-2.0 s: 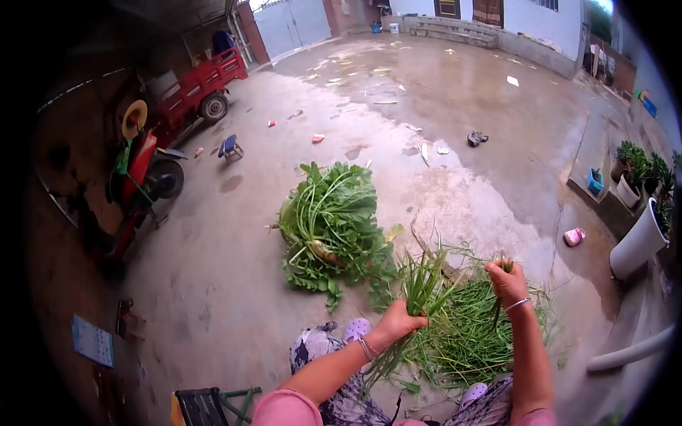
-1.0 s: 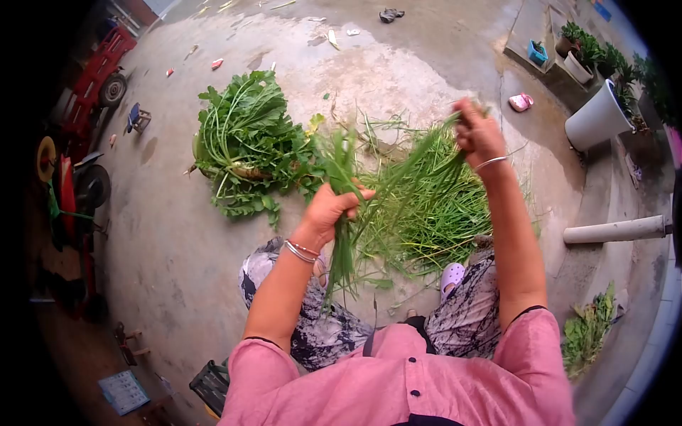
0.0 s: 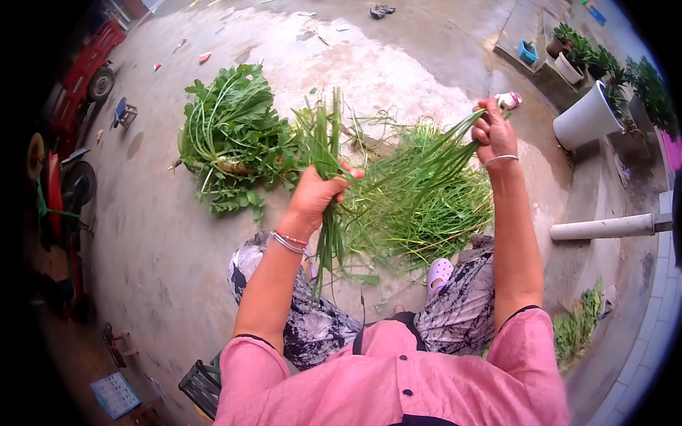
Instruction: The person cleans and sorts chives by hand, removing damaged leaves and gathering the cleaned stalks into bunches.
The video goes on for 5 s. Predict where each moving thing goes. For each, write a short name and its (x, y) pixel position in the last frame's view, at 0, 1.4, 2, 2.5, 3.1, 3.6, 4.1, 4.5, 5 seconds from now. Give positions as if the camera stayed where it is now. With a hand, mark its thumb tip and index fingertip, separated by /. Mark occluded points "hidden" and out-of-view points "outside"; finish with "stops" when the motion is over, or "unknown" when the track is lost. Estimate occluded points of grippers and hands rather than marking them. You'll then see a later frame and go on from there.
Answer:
bunch of chives: (329, 190) (341, 191) (342, 195) (337, 196) (331, 197) (329, 198) (316, 191) (311, 188) (337, 188)
bunch of cleaned chives: (448, 149) (481, 159) (437, 172) (461, 165) (422, 190) (449, 164) (466, 170) (417, 219) (391, 202)
left hand: (352, 176)/(348, 168) (368, 186)/(367, 185) (360, 173)/(371, 165) (356, 177)/(354, 175) (351, 177)/(352, 175) (345, 175)/(347, 176) (327, 167)/(329, 170) (316, 158)/(321, 162) (352, 178)/(351, 172)
right hand: (493, 98)/(482, 104) (524, 100)/(511, 94) (408, 134)/(411, 138) (433, 126)/(433, 127) (382, 157)/(385, 152) (414, 139)/(417, 141) (435, 131)/(442, 130) (377, 177)/(379, 190) (398, 130)/(393, 136)

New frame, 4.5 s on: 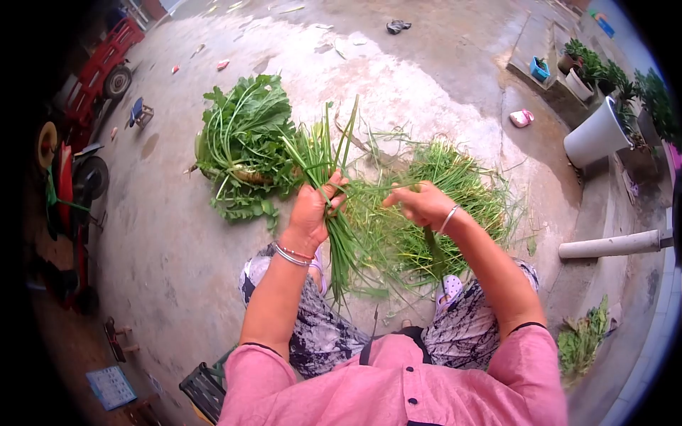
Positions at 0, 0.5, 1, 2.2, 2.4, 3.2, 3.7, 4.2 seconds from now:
bunch of chives: (330, 202) (355, 203) (351, 203) (360, 206) (353, 205) (327, 194) (360, 202) (362, 207)
bunch of cleaned chives: (430, 236) (407, 219) (453, 183) (435, 203) (458, 185) (475, 184) (426, 205) (432, 199)
left hand: (336, 174)/(341, 177) (370, 194)/(369, 188) (365, 187)/(364, 188) (381, 194)/(382, 192) (370, 197)/(371, 192) (350, 182)/(347, 179) (383, 193)/(380, 187) (383, 201)/(383, 194)
right hand: (393, 194)/(395, 206) (416, 149)/(411, 155) (488, 118)/(470, 118) (416, 156)/(415, 160) (469, 124)/(465, 129) (476, 134)/(471, 135) (399, 173)/(399, 170) (406, 162)/(406, 157)

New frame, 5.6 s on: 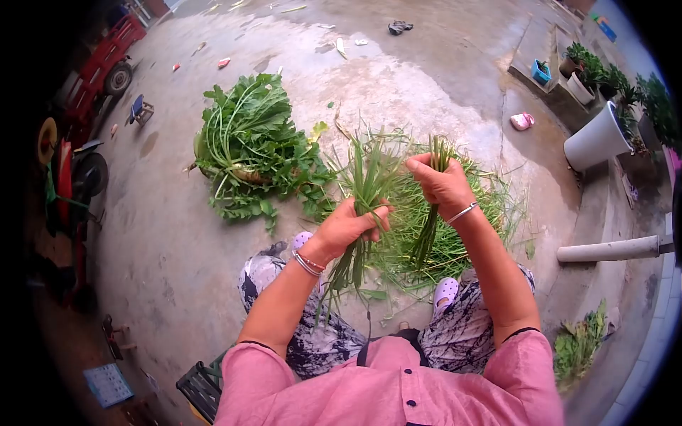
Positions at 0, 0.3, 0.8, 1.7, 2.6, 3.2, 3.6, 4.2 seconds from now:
bunch of chives: (363, 215) (369, 215) (317, 195) (372, 194) (353, 209) (341, 213) stops
bunch of cleaned chives: (433, 208) (430, 209) (485, 182) (428, 212) (448, 203) (470, 193) (460, 188) (462, 194)
left hand: (386, 209)/(390, 209) (389, 213)/(392, 213) (336, 190)/(334, 187) (400, 198)/(387, 187) (375, 201)/(371, 191) (359, 207)/(356, 196) (352, 203)/(350, 191) (356, 203)/(355, 190)
right hand: (412, 162)/(412, 165) (407, 165)/(411, 165) (519, 129)/(521, 137) (414, 157)/(416, 165) (410, 168)/(410, 161) (454, 141)/(452, 142) (430, 166)/(435, 166) (422, 172)/(424, 168)

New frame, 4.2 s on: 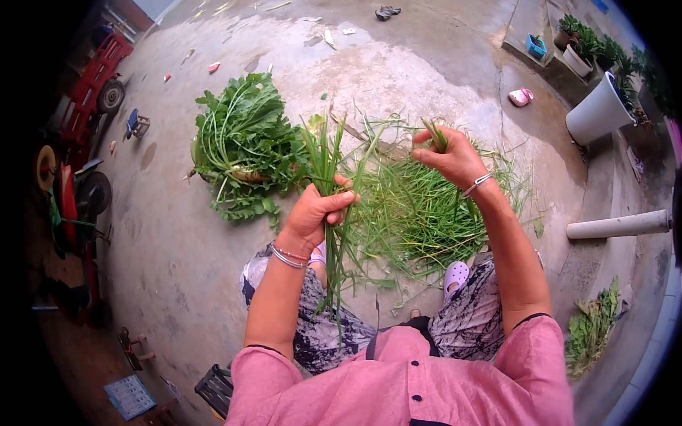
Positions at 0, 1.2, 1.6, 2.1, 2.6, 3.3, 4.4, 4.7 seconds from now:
bunch of chives: (331, 204) (303, 191) (287, 188) (346, 188) (362, 185) (293, 173) (371, 194) (366, 190)
bunch of cleaned chives: (458, 176) (474, 164) (497, 163) (438, 181) (424, 182) (446, 164) stops
left hand: (347, 195)/(346, 181) (326, 175)/(323, 172) (305, 169)/(302, 165) (370, 180)/(369, 168) (389, 186)/(385, 180) (314, 155)/(312, 148) (400, 198)/(394, 186) (393, 185)/(391, 183)
right hand: (414, 156)/(417, 152) (480, 104)/(470, 105) (529, 108)/(516, 106) (441, 128)/(432, 133) (420, 130)/(411, 137) (503, 100)/(494, 100) (502, 98)/(493, 101) (495, 98)/(489, 104)

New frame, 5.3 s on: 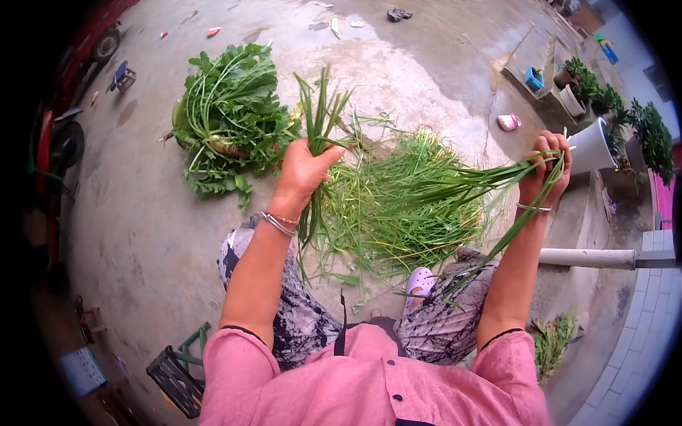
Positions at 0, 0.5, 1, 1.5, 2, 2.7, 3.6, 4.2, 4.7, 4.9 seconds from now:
bunch of chives: (317, 160) (345, 171) (387, 195) (328, 152) (351, 165) (390, 196) (416, 205) (358, 165) (331, 158) (333, 158)
bunch of cleaned chives: (485, 181) (477, 202) (456, 197) (486, 201) (507, 225) (506, 228) (494, 212) (492, 174) (490, 166) (490, 166)
left hand: (342, 150)/(338, 149) (369, 171)/(369, 164) (415, 205)/(419, 199) (355, 136)/(357, 135) (381, 169)/(376, 164) (412, 206)/(419, 202) (439, 215)/(439, 212) (381, 158)/(382, 147) (358, 147)/(357, 142) (359, 150)/(358, 146)
right hand: (568, 145)/(565, 152) (548, 149)/(540, 162) (519, 134)/(511, 150) (558, 142)/(555, 156) (593, 171)/(589, 183) (598, 185)/(593, 190) (579, 138)/(577, 150) (562, 142)/(564, 151) (559, 151)/(558, 156) (561, 154)/(559, 157)

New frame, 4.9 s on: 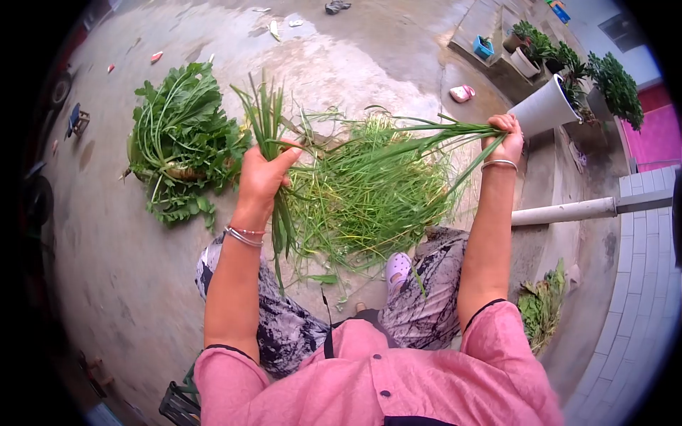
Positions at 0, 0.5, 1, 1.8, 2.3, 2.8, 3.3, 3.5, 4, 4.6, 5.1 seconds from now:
bunch of chives: (274, 165) (285, 165) (311, 183) (329, 182) (314, 189) (293, 188) (275, 182) (270, 184) (289, 188) (290, 194) (296, 192)
bunch of cleaned chives: (442, 141) (563, 215) (493, 317) hidden hidden hidden hidden hidden hidden hidden hidden
single chive leaf: hidden hidden hidden hidden hidden (328, 152) (388, 122) hidden hidden hidden hidden
few chive stalks: hidden hidden hidden hidden hidden hidden hidden hidden hidden (417, 122) (435, 154)
left hand: (298, 152)/(297, 148) (306, 152)/(304, 147) (328, 173)/(325, 170) (351, 173)/(350, 163) (339, 187)/(345, 177) (312, 163)/(315, 161) (293, 164)/(293, 162) (287, 165)/(288, 164) (311, 176)/(312, 176) (312, 180)/(314, 181) (319, 185)/(324, 185)
right hand: (516, 115)/(513, 119) (614, 209)/(607, 204) (516, 286)/(511, 292) (493, 256)/(493, 255) (378, 155)/(373, 144) (353, 140)/(356, 147) (409, 113)/(407, 118) (365, 165)/(370, 163) (346, 129)/(330, 141) (473, 97)/(458, 93) (453, 91)/(441, 91)

